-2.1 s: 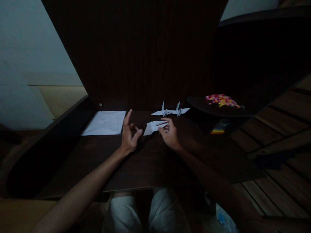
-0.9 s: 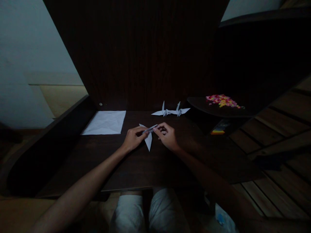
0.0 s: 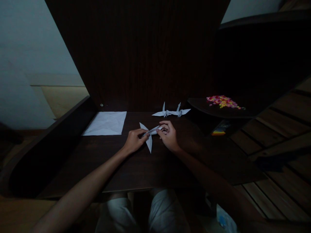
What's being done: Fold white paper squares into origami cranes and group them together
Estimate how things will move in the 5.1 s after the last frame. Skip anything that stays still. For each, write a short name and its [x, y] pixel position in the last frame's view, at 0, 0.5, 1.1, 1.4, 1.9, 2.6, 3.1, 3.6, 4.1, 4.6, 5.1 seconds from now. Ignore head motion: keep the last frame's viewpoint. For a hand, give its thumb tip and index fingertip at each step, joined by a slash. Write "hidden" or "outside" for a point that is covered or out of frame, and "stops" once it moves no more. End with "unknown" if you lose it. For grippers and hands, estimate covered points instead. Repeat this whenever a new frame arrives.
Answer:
right hand: [157, 130]/[159, 125] [159, 129]/[158, 129] [153, 133]/[155, 130] [153, 135]/[153, 132] [152, 135]/[152, 133] [151, 134]/[153, 134] [156, 132]/[156, 134] [155, 131]/[155, 133] [158, 132]/[154, 132] [154, 132]/[153, 134] [154, 134]/[152, 137]

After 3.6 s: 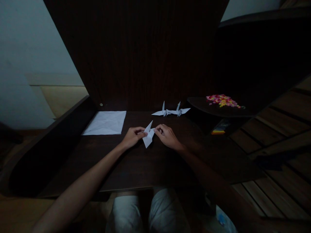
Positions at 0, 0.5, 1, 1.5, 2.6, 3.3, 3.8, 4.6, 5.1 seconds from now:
left hand: [149, 135]/[148, 133] [147, 133]/[146, 132] [149, 135]/[148, 133] [150, 137]/[149, 136] [148, 133]/[145, 124] [152, 139]/[151, 133] [151, 139]/[144, 135] stops
right hand: [155, 130]/[155, 132] [158, 131]/[153, 131] [154, 131]/[153, 133] [153, 133]/[152, 136] [159, 130]/[161, 129] [151, 136]/[152, 138] [152, 134]/[154, 136] [154, 132]/[155, 132] [155, 132]/[156, 131]

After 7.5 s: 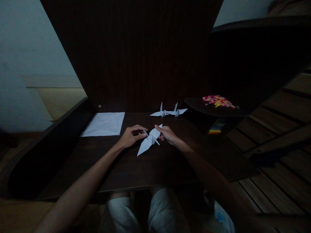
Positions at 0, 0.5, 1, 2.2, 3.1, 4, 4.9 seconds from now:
white origami crane: [151, 139] [148, 133] [150, 133] [148, 131] [181, 122] [178, 118] [180, 119]
left hand: [147, 135]/[148, 132] [142, 128]/[141, 128] [146, 132]/[144, 130] [143, 130]/[144, 130] [136, 130]/[141, 125] [127, 124]/[123, 119] [120, 125]/[118, 126]
right hand: [154, 125]/[155, 134] [158, 128]/[156, 127] [153, 130]/[154, 132] [152, 132]/[152, 132] [185, 122]/[185, 125] [180, 120]/[185, 121] [150, 134]/[148, 129]

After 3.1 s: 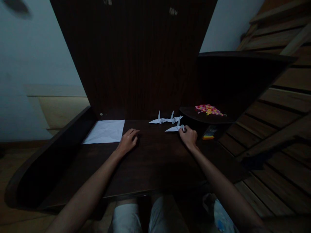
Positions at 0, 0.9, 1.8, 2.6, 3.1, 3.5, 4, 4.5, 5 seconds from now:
white paper square: [106, 131] [106, 131] [106, 131] [115, 120] [146, 134] [146, 137] [146, 136] [145, 136] [149, 142]
left hand: [136, 137]/[141, 132] [128, 132]/[124, 126] [121, 132]/[119, 133] [127, 129]/[126, 130] [153, 146]/[153, 147] [130, 129]/[126, 124] [137, 132]/[136, 130] unknown
right hand: [181, 129]/[182, 131] [177, 127]/[181, 127] [149, 140]/[147, 136] [148, 138]/[146, 132] [151, 137]/[150, 134] [155, 136]/[152, 132] [156, 136]/[154, 132] [154, 134]/[153, 133] [157, 129]/[153, 130]

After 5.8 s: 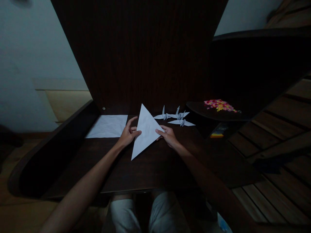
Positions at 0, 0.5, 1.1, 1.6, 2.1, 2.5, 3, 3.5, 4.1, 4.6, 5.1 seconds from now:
white paper square: [146, 131] [145, 131] [147, 139] [151, 134] [154, 138] [154, 135] [151, 127] [149, 130] [152, 131] stops
left hand: [142, 132]/[137, 118] [142, 131]/[141, 123] [144, 135]/[143, 124] [145, 133]/[144, 129] [141, 133]/[144, 133] [145, 134]/[144, 129] [144, 132]/[143, 129] [151, 136]/[150, 132] [153, 137]/[146, 126] [156, 140]/[155, 128] [154, 142]/[151, 125]
right hand: [155, 131]/[155, 129] [157, 130]/[155, 127] [157, 132]/[157, 127] [153, 137]/[152, 131] [159, 133]/[155, 133] [155, 134]/[154, 127] [157, 129]/[160, 126] [156, 128]/[154, 127] [154, 129]/[151, 131] [162, 124]/[155, 123] [163, 123]/[154, 124]

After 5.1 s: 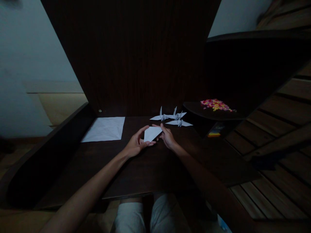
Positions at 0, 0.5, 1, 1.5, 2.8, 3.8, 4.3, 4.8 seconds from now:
white paper square: [152, 133] [153, 135] [150, 140] [152, 141] [145, 136] [146, 132] [146, 129] [146, 137]
left hand: [152, 144]/[149, 126] [152, 150]/[151, 126] [148, 136]/[146, 131] [148, 138]/[148, 136] [144, 132]/[142, 131] [146, 137]/[146, 133] [139, 131]/[127, 120] [139, 131]/[136, 124]
right hand: [161, 124]/[152, 125] [163, 123]/[154, 125] [157, 126]/[149, 129] [152, 132]/[151, 138] [149, 140]/[147, 138] [151, 134]/[151, 135] [153, 132]/[155, 134] [154, 137]/[156, 138]

